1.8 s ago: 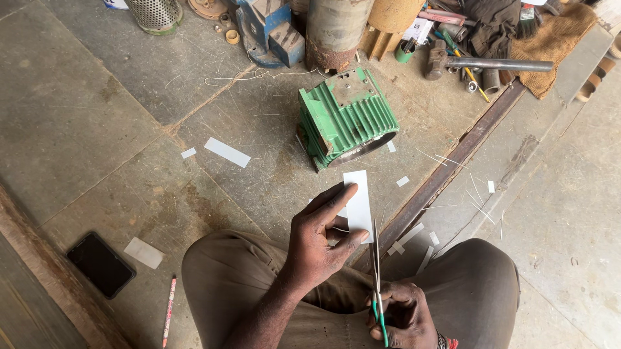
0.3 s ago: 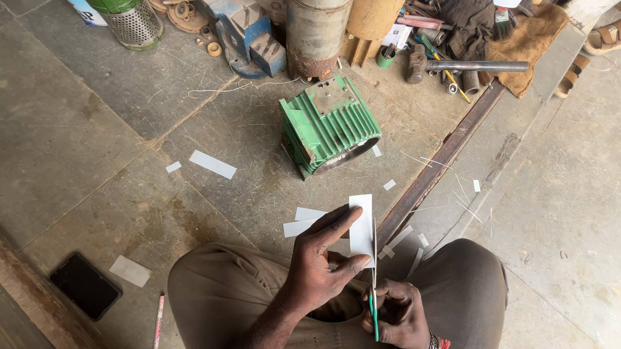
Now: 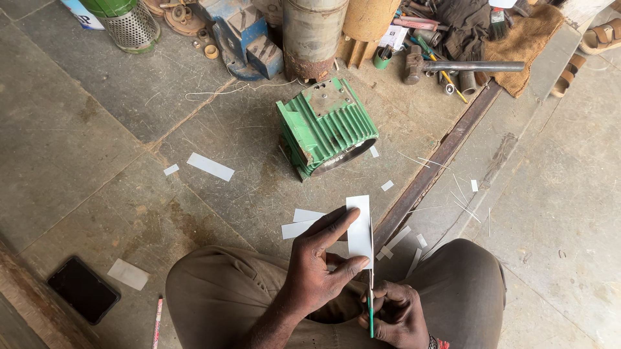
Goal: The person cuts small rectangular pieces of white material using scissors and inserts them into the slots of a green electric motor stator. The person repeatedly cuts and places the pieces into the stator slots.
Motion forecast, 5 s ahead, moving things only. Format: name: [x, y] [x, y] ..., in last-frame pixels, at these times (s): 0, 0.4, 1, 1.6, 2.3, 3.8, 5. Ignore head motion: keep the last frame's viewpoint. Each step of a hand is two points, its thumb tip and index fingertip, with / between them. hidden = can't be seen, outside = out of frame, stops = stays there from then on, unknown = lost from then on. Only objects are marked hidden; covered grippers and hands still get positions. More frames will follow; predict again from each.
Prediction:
green-handled scissors: [371, 281] [381, 278] [385, 280] [384, 281] [391, 276] [366, 291] [390, 238]
white insulation strip: [359, 232] [372, 246] [370, 242] [376, 251] [344, 227] stops
left hand: [366, 259]/[357, 210] [379, 272]/[373, 222] [375, 268]/[369, 219] [384, 280]/[376, 223] [335, 237]/[347, 230] [357, 243]/[349, 210] [345, 238]/[327, 195]
right hand: [362, 324]/[364, 301] [369, 318]/[372, 293] [374, 322]/[376, 300] [369, 322]/[376, 304] [380, 320]/[380, 300] [358, 333]/[371, 301] [398, 255]/[399, 249]

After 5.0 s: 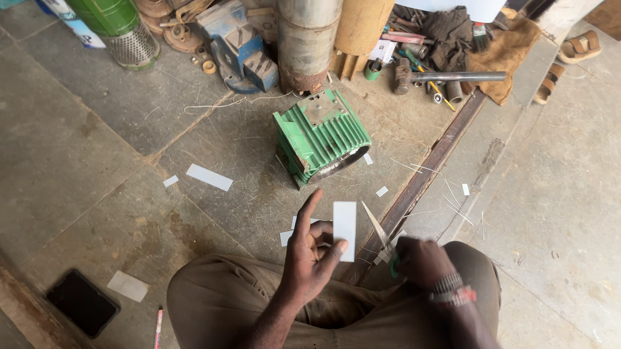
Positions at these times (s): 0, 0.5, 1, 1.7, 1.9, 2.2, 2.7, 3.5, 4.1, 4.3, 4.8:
green-handled scissors: [387, 244] [384, 231] [398, 222] stops
white insulation strip: [343, 231] [334, 242] [344, 250] [347, 247] [350, 248] [352, 248] [349, 232] hidden hidden hidden [348, 180]
left hand: [343, 243]/[324, 202] [330, 247]/[336, 241] [346, 256]/[345, 248] [337, 247]/[340, 241] [336, 250]/[340, 241] [336, 250]/[340, 249] [337, 235]/[342, 223] [348, 186]/[355, 174] [347, 173]/[356, 165] [348, 174]/[356, 168] [341, 165]/[349, 162]
right hand: [395, 260]/[396, 255] [389, 255]/[390, 236] [345, 262]/[345, 236] [341, 259]/[342, 238] [341, 258]/[339, 237] [343, 262]/[339, 241] [347, 237]/[347, 226] [339, 173]/[344, 169] [344, 174]/[349, 174] [344, 177]/[348, 177] [360, 181]/[352, 171]

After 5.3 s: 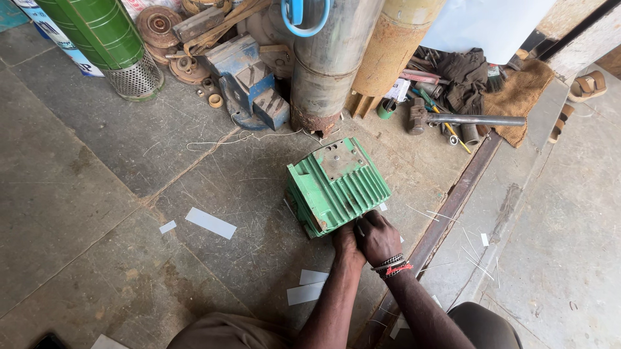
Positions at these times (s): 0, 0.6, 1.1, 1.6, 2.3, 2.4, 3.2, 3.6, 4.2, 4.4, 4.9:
green motor stator: [338, 186] [338, 186] [356, 177] [360, 177] [359, 176] [358, 176] [361, 177] stops
white insulation strip: [357, 219] [355, 214] [355, 214] [352, 214] [353, 210] [352, 212] [352, 214] [351, 211] stops
left hand: [354, 206]/[352, 199] [337, 233]/[325, 184] [364, 196]/[359, 171] [357, 192]/[361, 171] [360, 192]/[365, 168] [358, 191]/[364, 168] [358, 191]/[364, 169] [357, 193]/[364, 169] [356, 194]/[362, 171] [351, 188]/[356, 169] [346, 184]/[357, 163]
right hand: [360, 229]/[359, 220] [355, 226]/[358, 226] [356, 224]/[356, 222] [352, 221]/[352, 222] [350, 215]/[351, 215] [350, 222]/[356, 219] [352, 227]/[354, 228] [349, 217]/[350, 216] [347, 218]/[347, 215] [348, 222]/[348, 210] [347, 242]/[350, 213]

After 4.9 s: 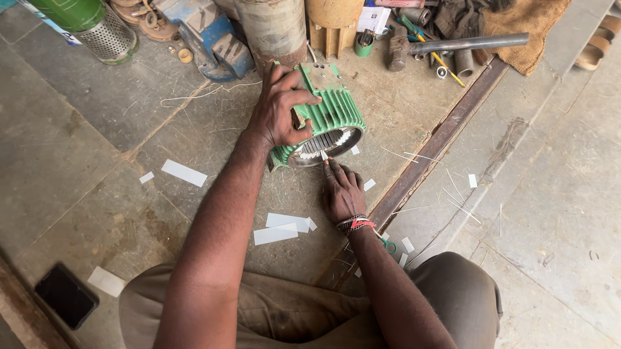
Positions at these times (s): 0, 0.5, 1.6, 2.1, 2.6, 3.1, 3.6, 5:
green motor stator: [316, 116] [312, 110] [300, 95] [299, 94] [300, 94] [299, 94] [300, 96] [304, 108]
white insulation strip: [324, 156] [319, 151] [319, 137] [321, 135] [322, 135] [323, 133] hidden hidden
left hand: [307, 125]/[316, 101] [304, 112]/[315, 83] [280, 80]/[292, 55] [281, 78]/[293, 54] [282, 79]/[294, 54] [282, 78]/[294, 53] [285, 79]/[295, 54] [296, 118]/[304, 90]
right hand: [326, 189]/[327, 160] [321, 192]/[323, 155] [324, 181]/[322, 143] [331, 179]/[324, 139] [331, 181]/[323, 138] [329, 169]/[325, 134] [337, 161]/[329, 137] [342, 161]/[338, 154]

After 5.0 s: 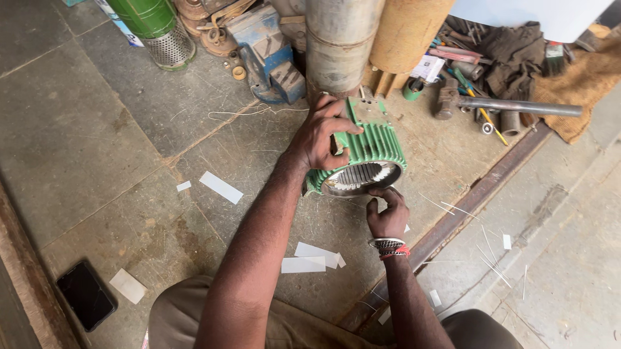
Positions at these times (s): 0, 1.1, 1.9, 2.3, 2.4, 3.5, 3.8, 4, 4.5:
green-handled scissors: [394, 269] [394, 269] [394, 269] [394, 269] [394, 269] [409, 262] stops
green motor stator: [355, 147] [339, 165] stops
white insulation strip: [303, 265] [303, 265] [303, 265] [330, 268] [328, 265] [304, 259] [303, 257] [304, 256] [299, 244]
left hand: [344, 154]/[356, 130] [318, 179]/[323, 150] [287, 235]/[278, 218] [330, 268]/[327, 254] [327, 265]/[324, 251] [315, 259]/[314, 239] [315, 260]/[311, 234] [315, 260]/[312, 234] [313, 258]/[304, 219]
right hand: [375, 199]/[373, 192] [363, 210]/[358, 198] [321, 251]/[319, 246] [366, 248]/[370, 241] [381, 241]/[384, 230] [412, 283]/[417, 274] [402, 295]/[414, 278] [405, 294]/[417, 283] [406, 290]/[418, 282]

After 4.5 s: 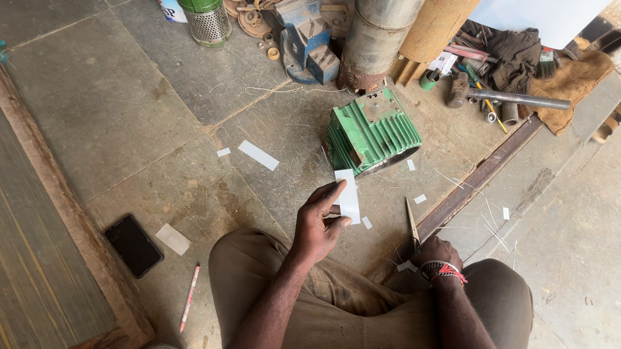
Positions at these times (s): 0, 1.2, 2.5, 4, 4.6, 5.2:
green-handled scissors: [415, 238] [385, 281] [385, 286] [397, 286] [410, 282] [407, 273]
white insulation strip: [347, 197] [355, 194] [378, 195] [403, 222] [413, 243] [403, 237]
left hand: [349, 217]/[345, 181] [361, 219]/[354, 178] [383, 229]/[379, 179] [407, 257]/[404, 205] [415, 278]/[416, 228] [406, 271]/[404, 222]
right hand: [415, 259]/[425, 253] [380, 329]/[383, 291] [375, 329]/[382, 300] [382, 325]/[389, 304] [395, 318]/[398, 299] [391, 307]/[398, 293]

